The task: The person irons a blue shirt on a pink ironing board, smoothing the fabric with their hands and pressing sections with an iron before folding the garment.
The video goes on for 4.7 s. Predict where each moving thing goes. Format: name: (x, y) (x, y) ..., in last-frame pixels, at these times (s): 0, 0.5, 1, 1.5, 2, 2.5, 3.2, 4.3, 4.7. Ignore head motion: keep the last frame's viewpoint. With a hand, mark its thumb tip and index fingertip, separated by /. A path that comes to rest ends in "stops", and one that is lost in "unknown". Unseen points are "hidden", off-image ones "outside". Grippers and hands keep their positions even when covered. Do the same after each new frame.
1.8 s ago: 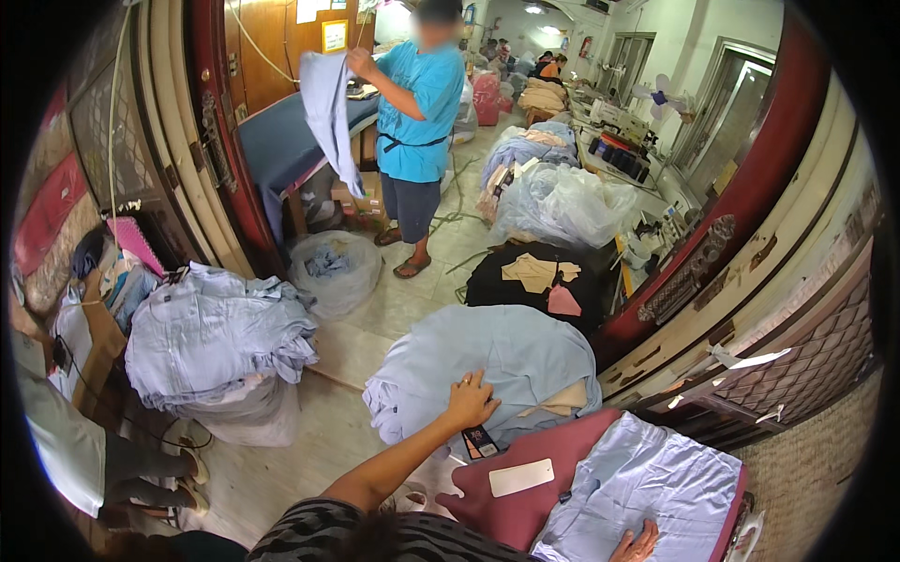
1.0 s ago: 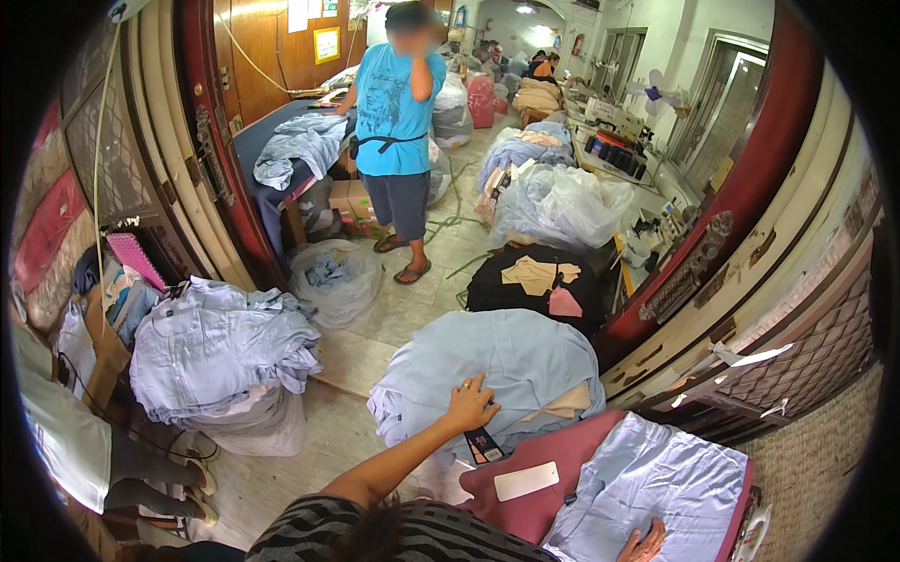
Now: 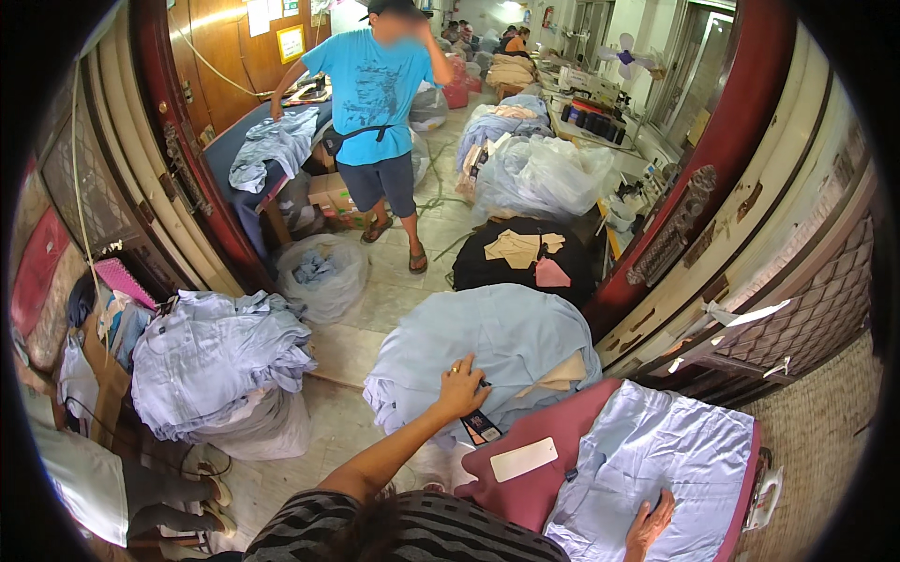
left hand: (488, 391)/(481, 377) (487, 391)/(483, 371) (497, 397)/(491, 368) (515, 420)/(514, 390) (397, 553)/(394, 543) (408, 561)/(404, 552) outside (436, 485)/(438, 464) (465, 443)/(458, 414)

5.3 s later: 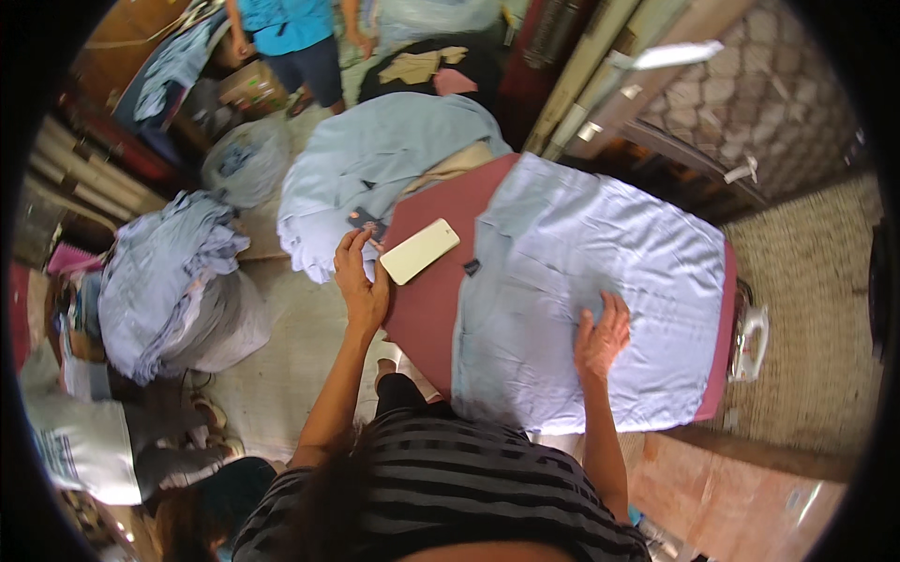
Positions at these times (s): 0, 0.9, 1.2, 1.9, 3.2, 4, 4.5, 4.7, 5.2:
light blue shirt: (588, 292) (586, 300) (582, 304) (576, 303) (563, 299) (563, 299) (557, 302) (551, 291) (562, 306)
white clothes iron: (750, 341) (750, 341) (750, 341) (750, 341) (729, 342) (679, 328) (664, 311) (642, 301) (592, 269)
navy and white hang tag: (419, 251) (473, 278) (447, 266) stops
left hand: (384, 260)/(371, 232) (486, 297)/(494, 270) (524, 302)/(533, 268) (472, 200)/(453, 185) (662, 334)/(661, 304) (543, 283)/(531, 261) (487, 251)/(471, 254) (489, 254)/(473, 253) (488, 257)/(487, 250)
right hand: (586, 311)/(606, 293) (582, 317)/(607, 296) (669, 330)/(681, 314) (676, 343)/(702, 322) (739, 332)/(739, 329) (683, 319)/(688, 311) (670, 310)/(679, 296) (653, 301)/(661, 282) (598, 264)/(610, 247)

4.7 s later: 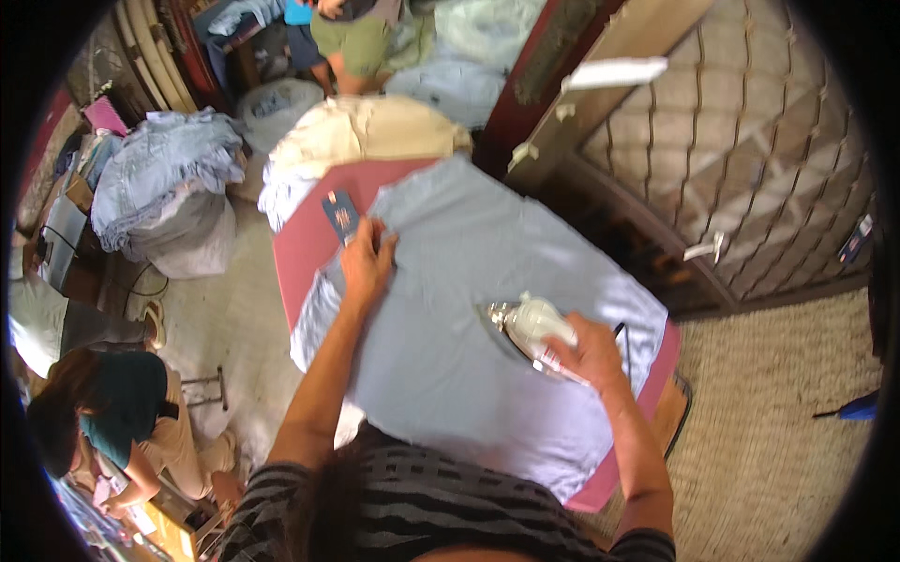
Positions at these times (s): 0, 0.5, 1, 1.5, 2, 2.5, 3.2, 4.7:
light blue shirt: (468, 316) (474, 335) (470, 329) (471, 334) (472, 328) (471, 328) (466, 335) (464, 332)
white clothes iron: (534, 337) (482, 279) (467, 269) (478, 272) (540, 328) (521, 343) (490, 330) (529, 359)
left hand: (396, 236)/(381, 229) (393, 237)/(396, 232) (385, 237)/(385, 230) (383, 240)/(374, 231) (386, 256)/(368, 260) (381, 249)/(369, 253) stops
right hand: (545, 340)/(565, 327) (487, 274)/(511, 265) (469, 259)/(495, 252) (477, 258)/(499, 254) (545, 317)/(561, 311) (525, 337)/(544, 330) (489, 330)/(510, 323) (535, 349)/(546, 356)

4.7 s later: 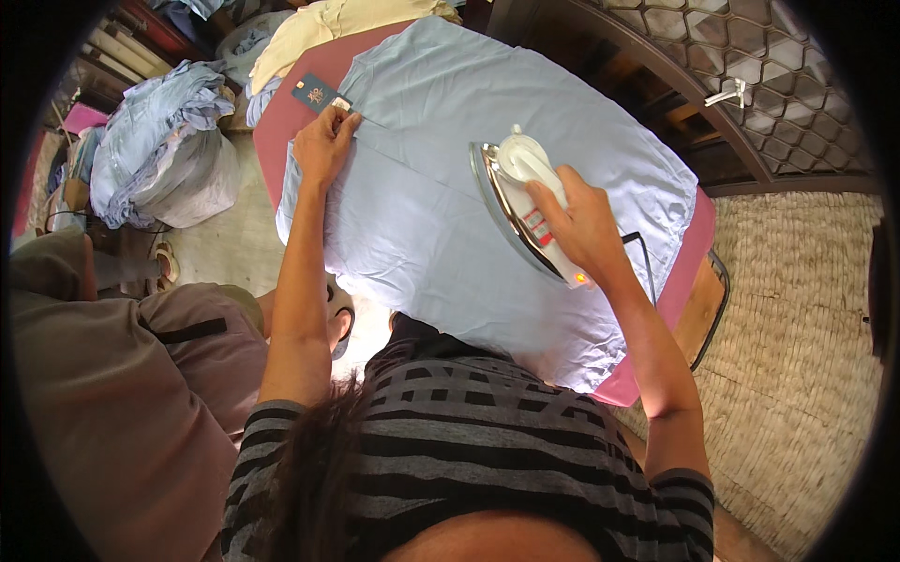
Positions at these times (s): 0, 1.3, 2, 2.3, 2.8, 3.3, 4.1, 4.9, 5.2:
light blue shirt: (471, 204) (495, 219) (495, 219) (495, 219) (495, 219) (495, 219) (483, 205) stops
white clothes iron: (529, 204) (615, 157) (653, 254) (627, 230) (631, 241) (610, 240) (586, 242) (618, 330) (634, 315)
left hand: (360, 119)/(348, 122) (490, 171)/(497, 131) (500, 187)/(497, 145) (497, 183)/(496, 142) unknown
right hand: (533, 188)/(551, 201) (615, 142)/(627, 146) (658, 265)/(667, 253) (632, 238)/(644, 229) (637, 253)/(651, 247) (618, 245)/(628, 239) (590, 227)/(605, 240) (635, 321)/(635, 332) (656, 312)/(651, 320)

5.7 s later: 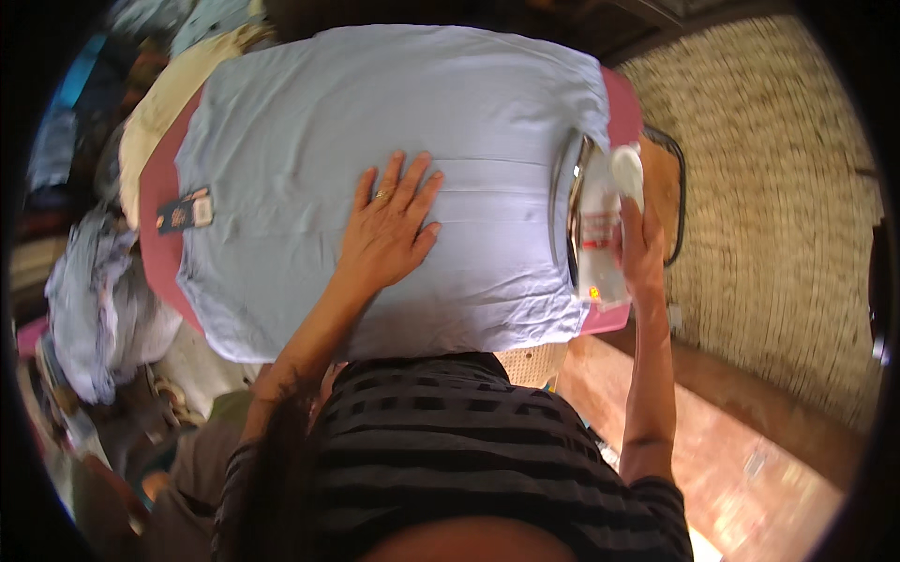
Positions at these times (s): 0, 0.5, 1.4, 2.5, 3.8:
light blue shirt: (394, 197) (394, 197) (386, 193) (378, 192) (347, 188)
white clothes iron: (602, 222) (533, 206) (433, 215) (438, 110) (209, 99)
left hand: (434, 224)/(438, 174) (329, 240)/(300, 212) (213, 221)/(205, 222) (217, 90)/(207, 100) (187, 149)/(183, 147)
right hand: (627, 206)/(617, 213) (551, 184)/(551, 191) (450, 208)/(465, 196) (451, 93)/(473, 87) (182, 82)/(213, 65)

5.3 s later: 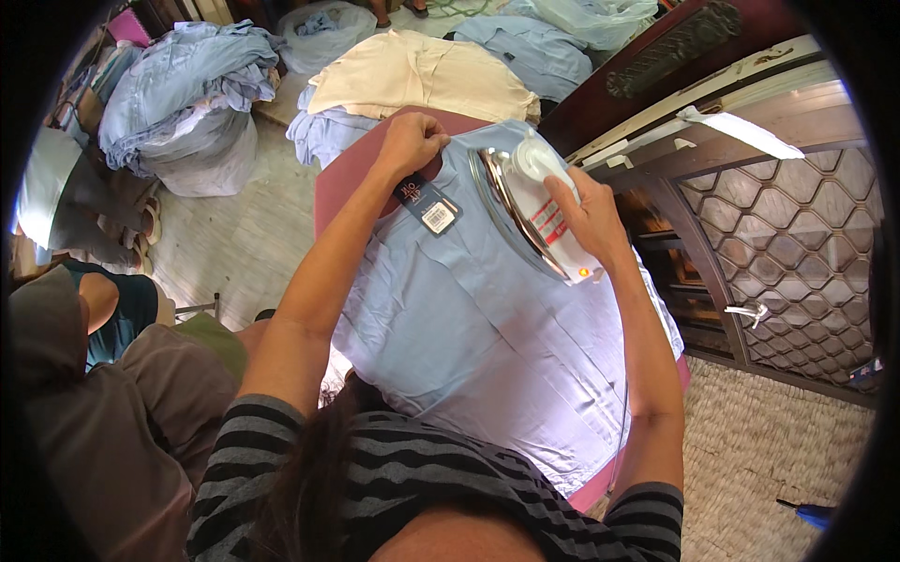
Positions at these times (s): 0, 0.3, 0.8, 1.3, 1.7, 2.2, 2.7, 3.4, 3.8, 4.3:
light blue shirt: (499, 309) (480, 301) (475, 312) (483, 320) (483, 320) (483, 320) (497, 311) (498, 312) (488, 312) (476, 320)
white clothes iron: (539, 208) (511, 165) (507, 171) (511, 193) (516, 189) (507, 168) (557, 274) (545, 238) (542, 217) (509, 182)
navy and white hang tag: (425, 202) (425, 202) (425, 202) (419, 212) (400, 216) (371, 221) stops
left hand: (446, 140)/(440, 136) (409, 176)/(395, 160) (357, 236)/(340, 236) (421, 234)/(441, 203) (376, 222)/(390, 216) (368, 230)/(376, 219) (465, 152)/(450, 138) (472, 142)/(457, 133) (463, 140)/(449, 137) (390, 232)/(369, 194)
right hand: (548, 181)/(558, 194) (513, 131)/(530, 141) (508, 129)/(520, 137) (508, 147)/(519, 150) (513, 143)/(524, 150) (502, 119)/(510, 124) (572, 253)/(582, 259) (556, 211)/(566, 225) (557, 181)/(559, 189) (507, 147)/(516, 148)

